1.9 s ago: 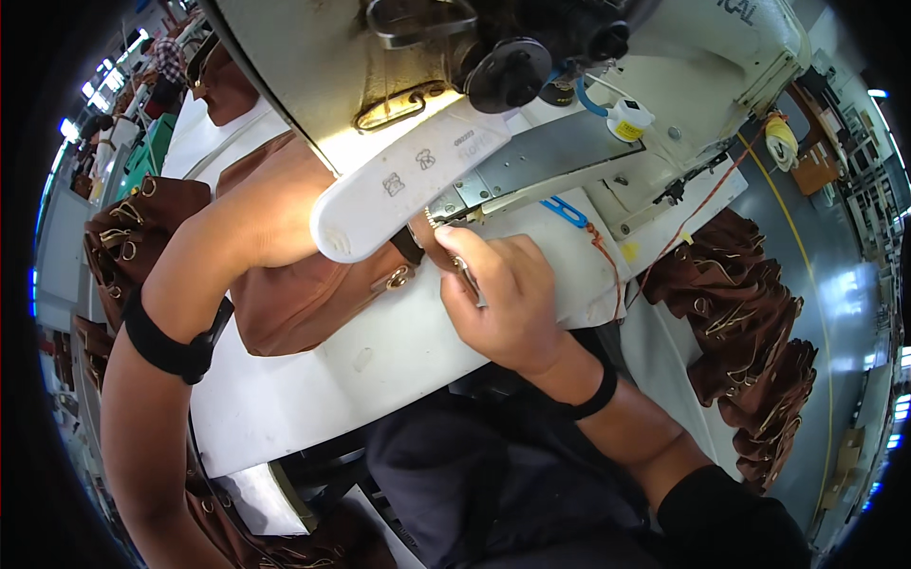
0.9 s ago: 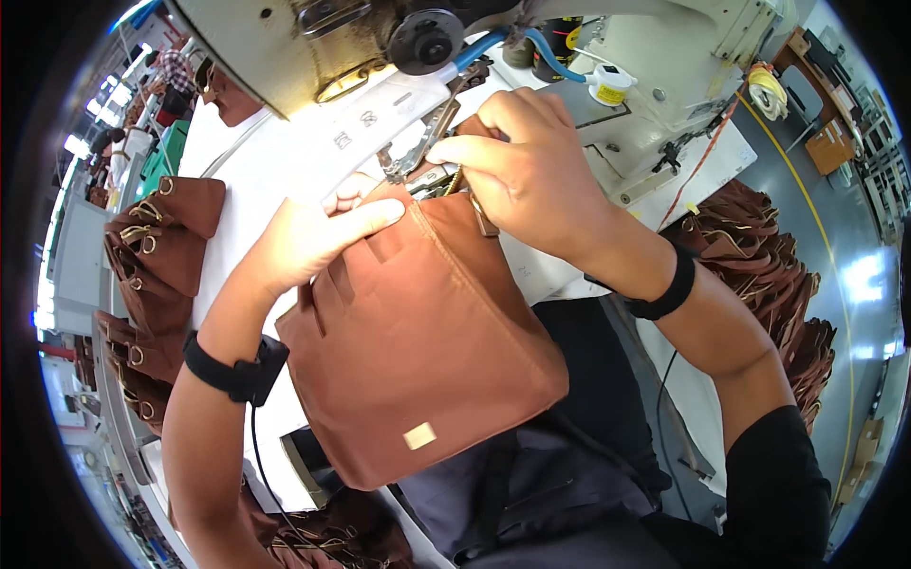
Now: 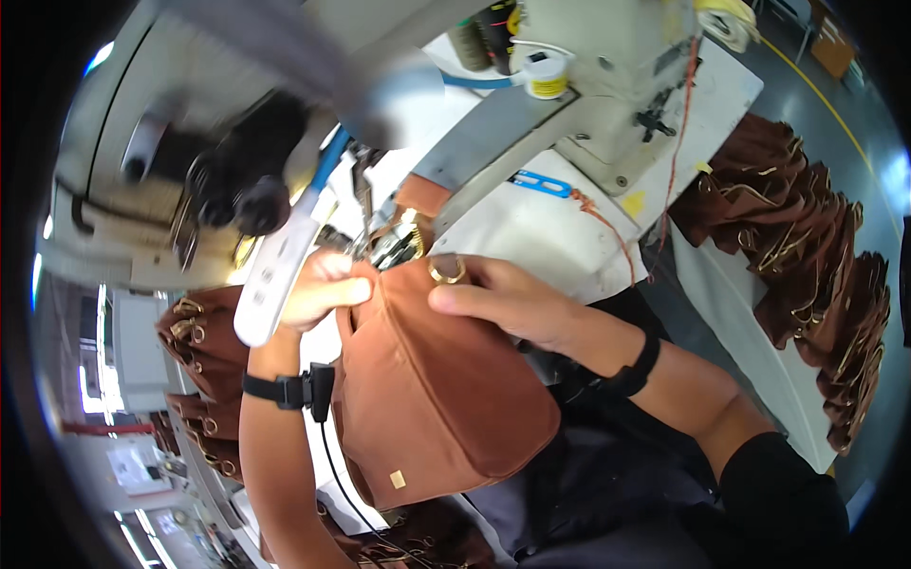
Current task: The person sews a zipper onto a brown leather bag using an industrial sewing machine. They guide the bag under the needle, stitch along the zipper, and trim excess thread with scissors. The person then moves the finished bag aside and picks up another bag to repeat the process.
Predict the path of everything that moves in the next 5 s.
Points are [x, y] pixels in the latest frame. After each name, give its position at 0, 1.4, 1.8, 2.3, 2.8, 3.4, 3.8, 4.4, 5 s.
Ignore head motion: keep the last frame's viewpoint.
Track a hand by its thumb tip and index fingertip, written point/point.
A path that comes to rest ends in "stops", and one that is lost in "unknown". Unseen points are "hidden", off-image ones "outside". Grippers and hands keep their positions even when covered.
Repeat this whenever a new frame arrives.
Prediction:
brown leather bag with zipper: [438, 381] [423, 374] [430, 357] [429, 366] [440, 364] [435, 366] [435, 365] [429, 359] [428, 361]
left hand: [367, 288]/[379, 289] [387, 276]/[361, 282] [394, 276]/[378, 241] [396, 276]/[376, 234] [395, 265]/[361, 288] [390, 269]/[365, 257] [387, 274]/[388, 210] [385, 273]/[383, 204] [387, 276]/[362, 274]
right hand: [432, 292]/[414, 283] [415, 292]/[405, 276] [428, 269]/[441, 262] [431, 237]/[466, 229] [392, 234]/[387, 236] [403, 242]/[405, 231] [405, 222]/[416, 219] [404, 213]/[412, 213] [404, 213]/[413, 214]

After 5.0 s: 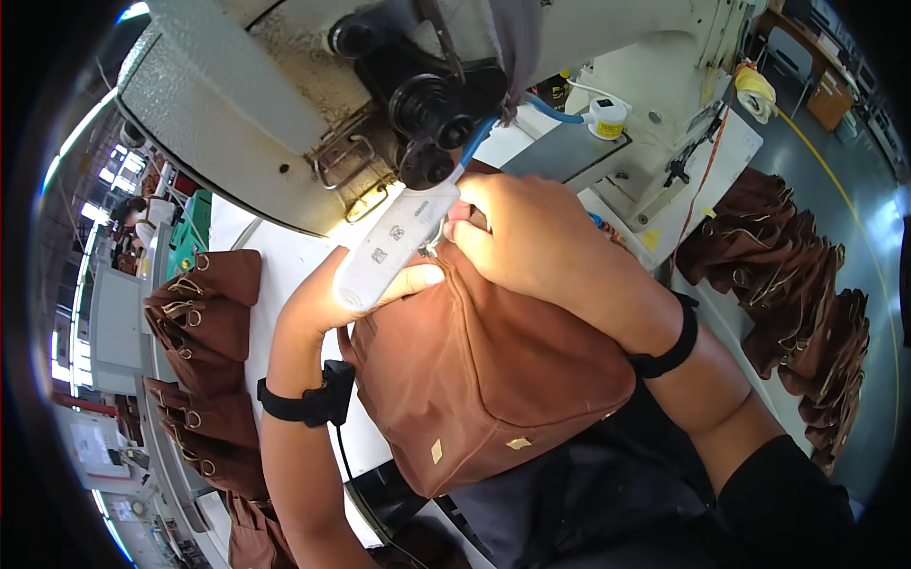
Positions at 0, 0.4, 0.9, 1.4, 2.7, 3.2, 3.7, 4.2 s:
brown leather bag with zipper: [477, 363] [481, 367] [476, 359] [460, 363] [327, 300] [332, 292] [327, 294] [323, 305]
sewing machine handwheel: hidden hidden hidden hidden outside outside [762, 0] [758, 6]
left hand: [452, 274]/[416, 272] [427, 279]/[427, 230] [439, 277]/[441, 214] [431, 277]/[412, 205] [429, 311]/[428, 267] [433, 314]/[440, 268] [432, 315]/[437, 272] [425, 318]/[438, 269]
right hand: [468, 219]/[472, 222] [465, 217]/[473, 220] [465, 220]/[475, 221] [466, 245]/[487, 231] [521, 298]/[509, 295] outside outside outside

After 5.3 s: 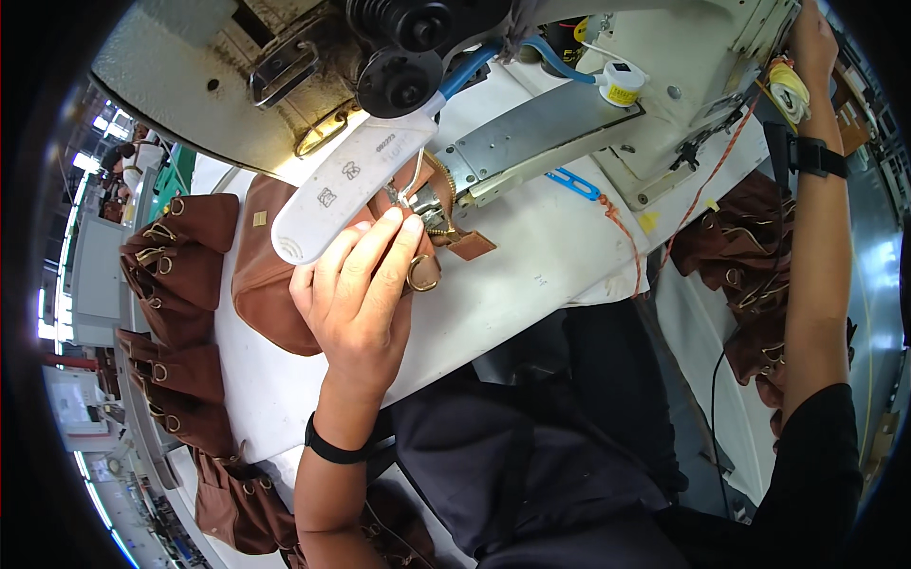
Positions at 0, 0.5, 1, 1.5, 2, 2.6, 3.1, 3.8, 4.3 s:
brown leather bag with zipper: [282, 267] [281, 273] [323, 258] [308, 256] [304, 263] [317, 253] [351, 271] [343, 278] [351, 286]
left hand: [400, 265]/[413, 225] [399, 272]/[412, 224] [408, 270]/[391, 229] [404, 271]/[404, 225] [404, 274]/[397, 233] [405, 275]/[391, 237] [304, 273]/[293, 250] [265, 272]/[263, 268] [279, 286]/[279, 283]

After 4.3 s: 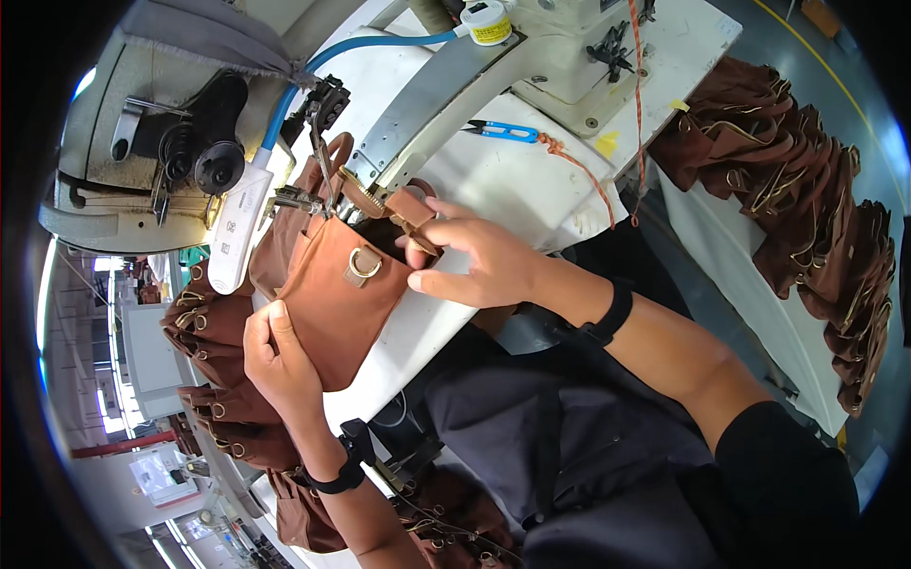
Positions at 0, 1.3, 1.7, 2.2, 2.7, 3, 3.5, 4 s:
brown leather bag with zipper: [327, 292] [321, 299] [314, 294] [303, 304] [306, 294] [305, 289] [298, 287] [299, 282]
left hand: [275, 308]/[278, 306] [413, 294]/[340, 242] [403, 279]/[335, 237] [370, 252]/[336, 234] [353, 257]/[349, 256] [350, 247]/[349, 251] [344, 239]/[341, 238] [332, 229]/[333, 229]
right hand: [422, 283]/[417, 270] [388, 260]/[363, 243] [388, 246]/[364, 241] [379, 241]/[361, 243] [373, 258]/[368, 263] [371, 248]/[370, 256] [366, 236]/[372, 254] [387, 239]/[387, 240]

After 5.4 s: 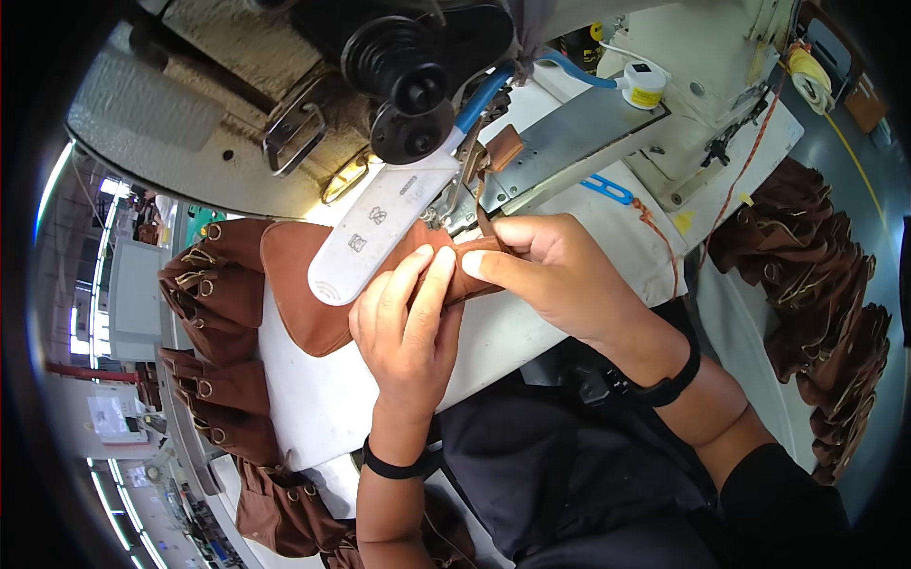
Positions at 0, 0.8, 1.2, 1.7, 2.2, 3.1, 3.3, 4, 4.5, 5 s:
brown leather bag with zipper: [349, 284] [340, 266] [355, 258] [358, 253] [356, 252] [349, 262] [347, 254] [342, 258] [338, 258] [350, 252]
left hand: [455, 296]/[446, 256] [446, 293]/[428, 244] [452, 292]/[440, 244] [449, 284]/[448, 247] [436, 283]/[444, 244] stops
right hand: [473, 261]/[452, 262] [470, 227]/[503, 254] [478, 225]/[506, 252] [486, 202]/[477, 183] [483, 187]/[466, 207] [469, 215]/[514, 240] [472, 217]/[509, 242] [462, 212]/[519, 235] [468, 212]/[514, 235] [470, 209]/[509, 238]

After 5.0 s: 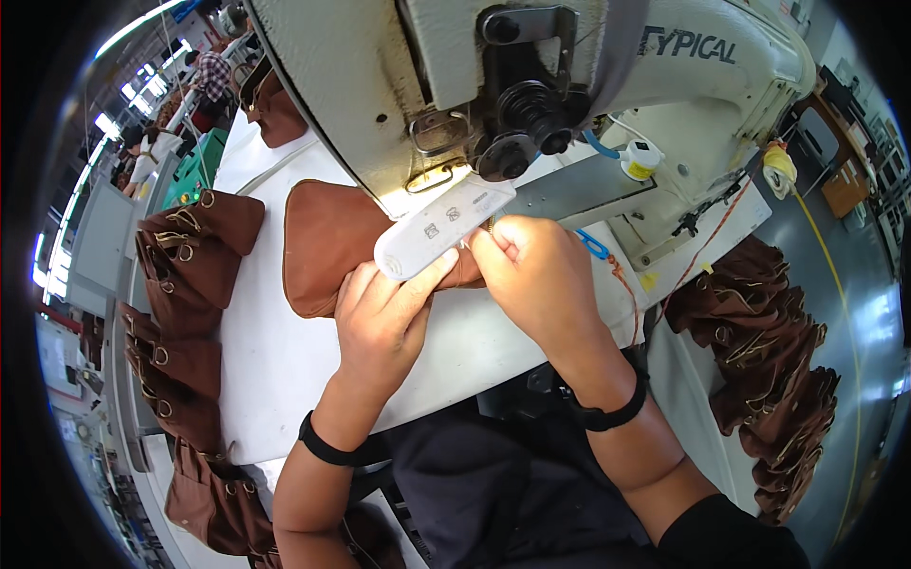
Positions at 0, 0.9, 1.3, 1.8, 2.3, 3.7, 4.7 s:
brown leather bag with zipper: [359, 249] [371, 240] [359, 245] [360, 246] [356, 245] [358, 241] [450, 248]
sewing machine handwheel: [809, 74] [815, 57] [805, 78] [810, 63] [805, 76] [798, 54] [810, 79]
left hand: [425, 290]/[449, 256] [424, 290]/[446, 259] [422, 288]/[440, 257] [422, 284]/[445, 252] [422, 282]/[446, 252] [424, 290]/[443, 255] [452, 274]/[427, 211]
right hand: [477, 234]/[504, 266] [803, 17]/[799, 16] [797, 76]/[789, 69] [796, 29]/[790, 33] [811, 59]/[799, 55] [790, 26]/[784, 32] [531, 233]/[533, 218]

